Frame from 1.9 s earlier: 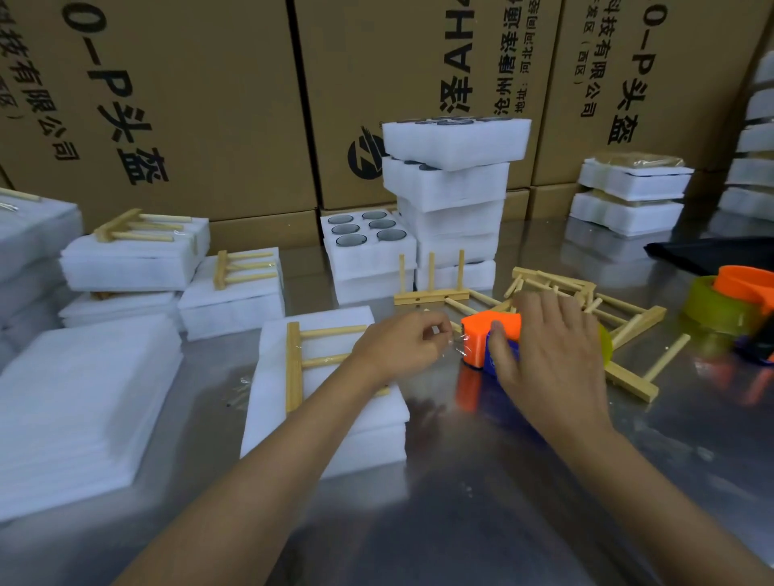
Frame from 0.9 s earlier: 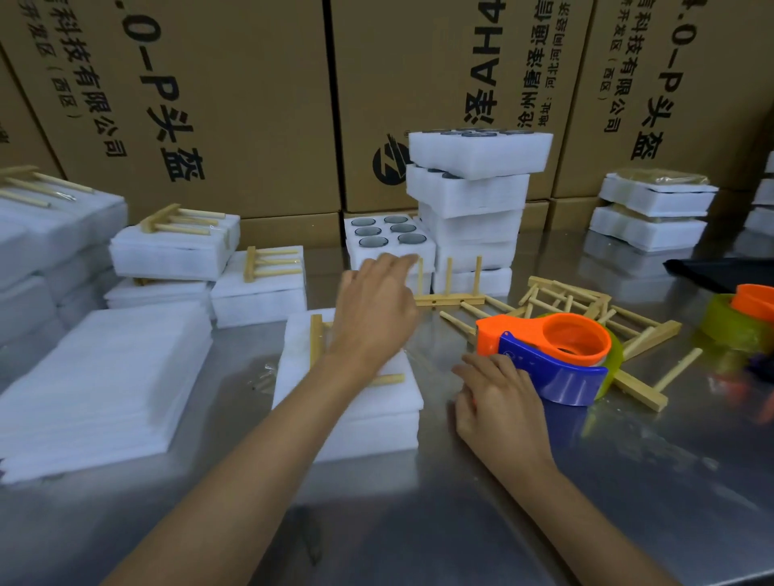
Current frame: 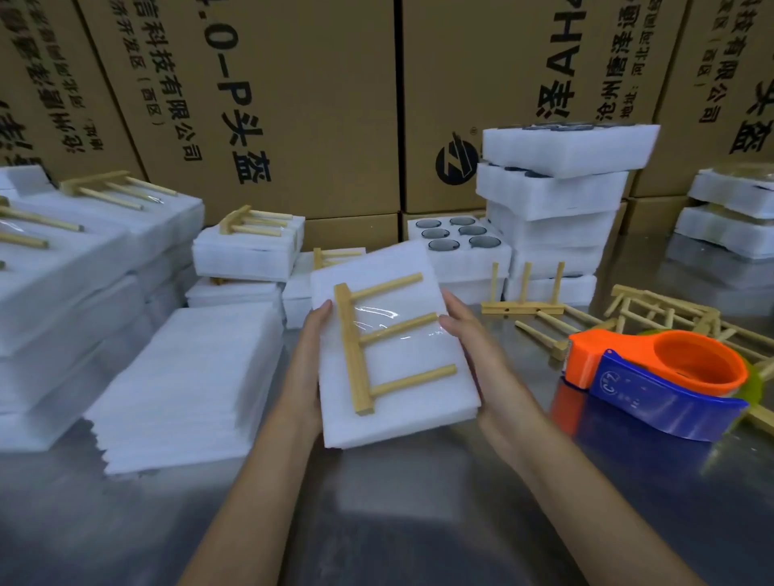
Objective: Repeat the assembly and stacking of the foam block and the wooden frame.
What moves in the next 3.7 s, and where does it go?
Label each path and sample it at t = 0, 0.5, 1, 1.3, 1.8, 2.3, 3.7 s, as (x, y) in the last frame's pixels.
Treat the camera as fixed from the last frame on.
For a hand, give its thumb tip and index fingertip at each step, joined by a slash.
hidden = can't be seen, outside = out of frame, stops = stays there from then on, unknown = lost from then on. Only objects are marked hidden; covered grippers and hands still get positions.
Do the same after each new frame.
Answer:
white foam block with taped wooden frame: (392, 346) (422, 352) (409, 354) (400, 348) (398, 348) (355, 240) (326, 247)
white foam tray with six cups: (460, 245) (460, 245) (460, 245) (460, 245) (460, 245) (460, 245) (443, 243)
left hand: (338, 302)/(364, 305) (345, 311)/(384, 317) (359, 348)/(381, 356) (346, 341)/(373, 341) (348, 348)/(373, 342) (353, 342)/(370, 339) (358, 340)/(381, 338)
right hand: (433, 323)/(430, 288) (465, 334)/(441, 332) (457, 337)/(431, 334) (448, 343)/(430, 343) (432, 360)/(428, 354) (403, 226)/(388, 235) (451, 270)/(446, 242)

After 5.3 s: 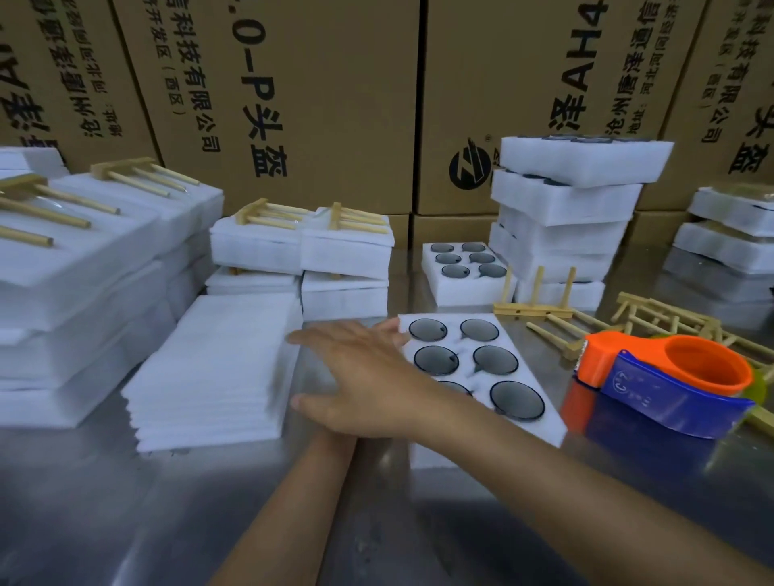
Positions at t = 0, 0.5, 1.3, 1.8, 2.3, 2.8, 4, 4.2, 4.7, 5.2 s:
white foam tray with six cups: (478, 377) (478, 377) (478, 377) (478, 377) (478, 377) (478, 377) (478, 377) (478, 377) (486, 437) (493, 450)
thin white foam sheet: (218, 344) (218, 343) (475, 363) (472, 366) (469, 372) (471, 373) (473, 377) (473, 376) (478, 373) (485, 378)
three-peg wooden frame: (535, 302) (535, 302) (535, 302) (535, 302) (545, 296) (503, 272) (478, 339) (469, 343) (489, 350) (489, 350)
right hand: (296, 393)/(289, 326) (248, 380)/(243, 358) (517, 311)/(512, 345) (505, 340)/(497, 330) (503, 282)/(495, 274) (503, 253)/(497, 240) (506, 345)/(500, 336) (495, 346)/(489, 335) (499, 345)/(481, 338) (503, 335)/(502, 351)

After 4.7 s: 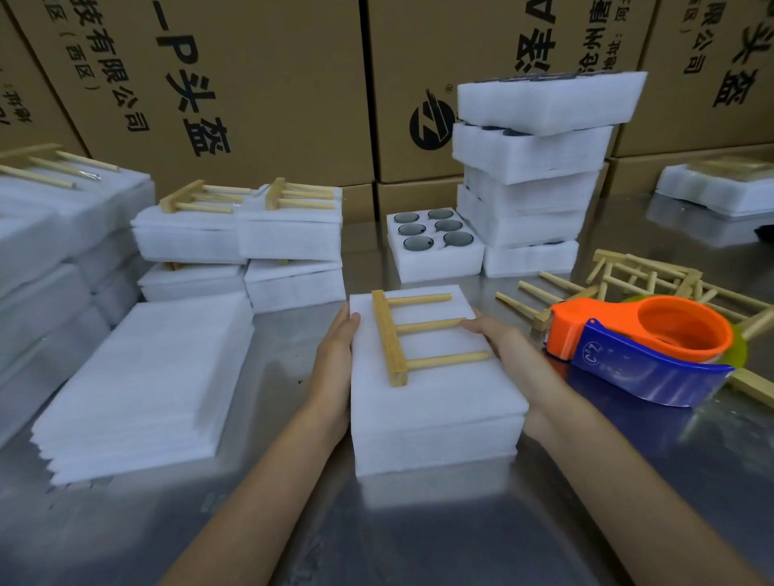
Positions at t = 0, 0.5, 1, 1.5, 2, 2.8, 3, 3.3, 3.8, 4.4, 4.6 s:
orange and blue tape dispenser: (645, 347) (645, 347) (622, 342) (629, 358) (626, 359) (625, 341) (599, 307) (626, 319) (613, 316) (592, 331) (596, 329)
white foam tray with six cups: (435, 435) (445, 449) stops
left hand: (361, 317)/(366, 299) (376, 331)/(385, 302) (373, 332)/(393, 307) (370, 333)/(392, 308) (345, 307)/(340, 274) (503, 301)/(539, 309) (459, 266)/(480, 272) (215, 260)/(224, 253) (277, 351)/(271, 341) (345, 378)/(334, 340) (352, 378)/(308, 313)
right hand: (455, 327)/(437, 319) (459, 314)/(460, 331) (661, 277)/(644, 306) (629, 310)/(647, 371) (701, 303)/(648, 351) (675, 226)/(631, 304) (605, 195)/(609, 264) (565, 220)/(585, 250) (556, 251)/(580, 263) (529, 268)/(565, 282) (536, 265)/(569, 282)

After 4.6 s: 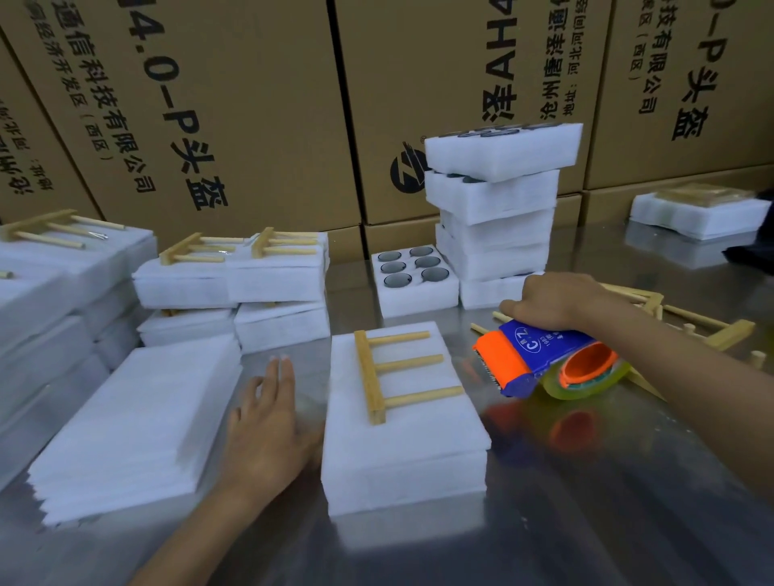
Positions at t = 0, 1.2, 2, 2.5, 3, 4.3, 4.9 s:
orange and blue tape dispenser: (550, 355) (577, 334) (648, 324) (700, 318) (617, 329) (656, 360) (656, 360)
left hand: (328, 411)/(287, 351) (475, 335)/(469, 358) (478, 331)/(469, 360) (548, 318)/(547, 336) (552, 334)/(551, 346) (527, 333)/(549, 339) (487, 394)/(501, 317)
right hand: (498, 296)/(529, 311) (535, 265)/(562, 280) unknown

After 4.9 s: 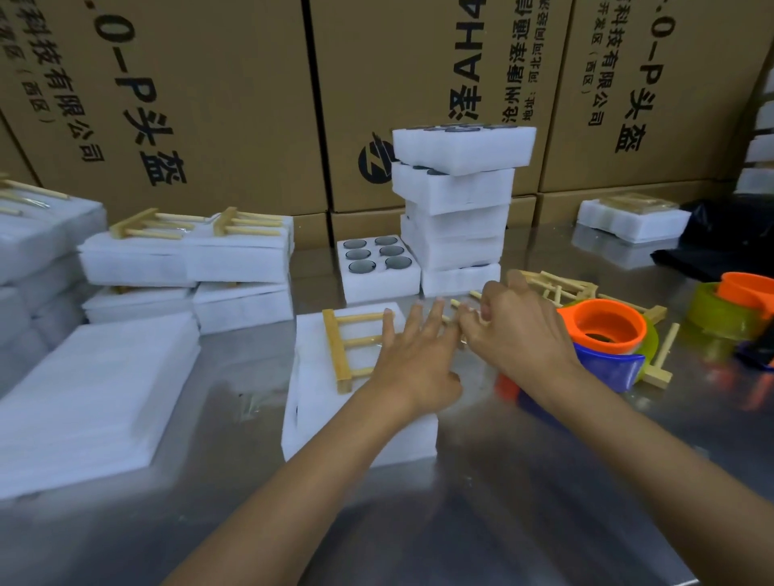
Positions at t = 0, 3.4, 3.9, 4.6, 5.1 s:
white foam tray with six cups: (375, 441) (336, 412) (334, 416) (216, 284) (161, 244)
thin white foam sheet: (345, 381) (341, 330) (336, 340) (246, 224) (178, 204)
three-peg wooden frame: (353, 347) (336, 307) (326, 323) (242, 207) (183, 191)
left hand: (442, 370)/(457, 300) (294, 336)/(303, 349) (296, 342)/(305, 340) (272, 337)/(284, 331) (281, 329)/(295, 335)
right hand: (472, 305)/(491, 312) (394, 326)/(369, 337) (396, 316)/(384, 316) (299, 243)/(278, 244) unknown

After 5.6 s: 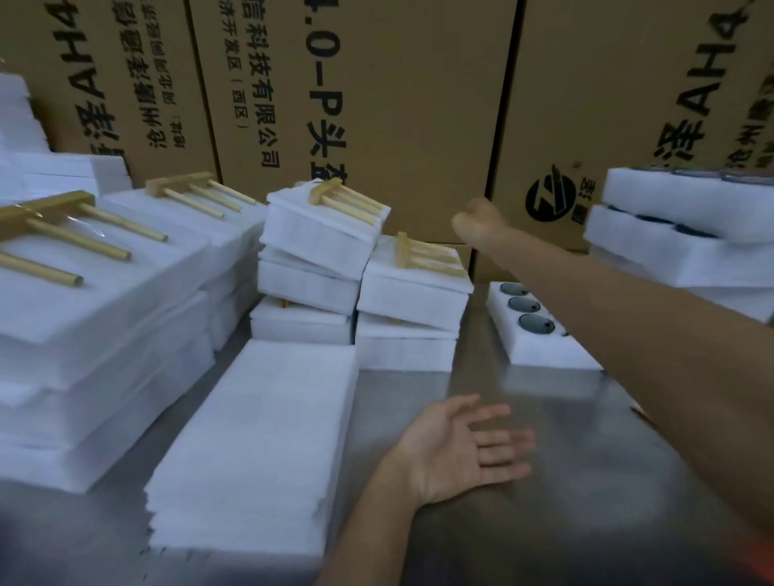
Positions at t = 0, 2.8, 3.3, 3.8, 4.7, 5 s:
white foam tray with six cups: (538, 326) (628, 512) outside stops
thin white foam sheet: (256, 423) (260, 441) (517, 366) (540, 432) (539, 436) (535, 417)
three-peg wooden frame: (732, 437) (732, 437) (732, 437) (732, 437) (670, 425) (699, 365)
left hand: (485, 404)/(513, 418) (505, 406)/(504, 375) (456, 370)/(485, 364) (504, 400)/(518, 384) (500, 400)/(516, 382) (505, 403)/(523, 376)
right hand: (457, 216)/(467, 209) (367, 473)/(336, 441) (632, 416)/(612, 393) (722, 460)/(693, 459) (742, 439)/(739, 441) outside/(766, 381)

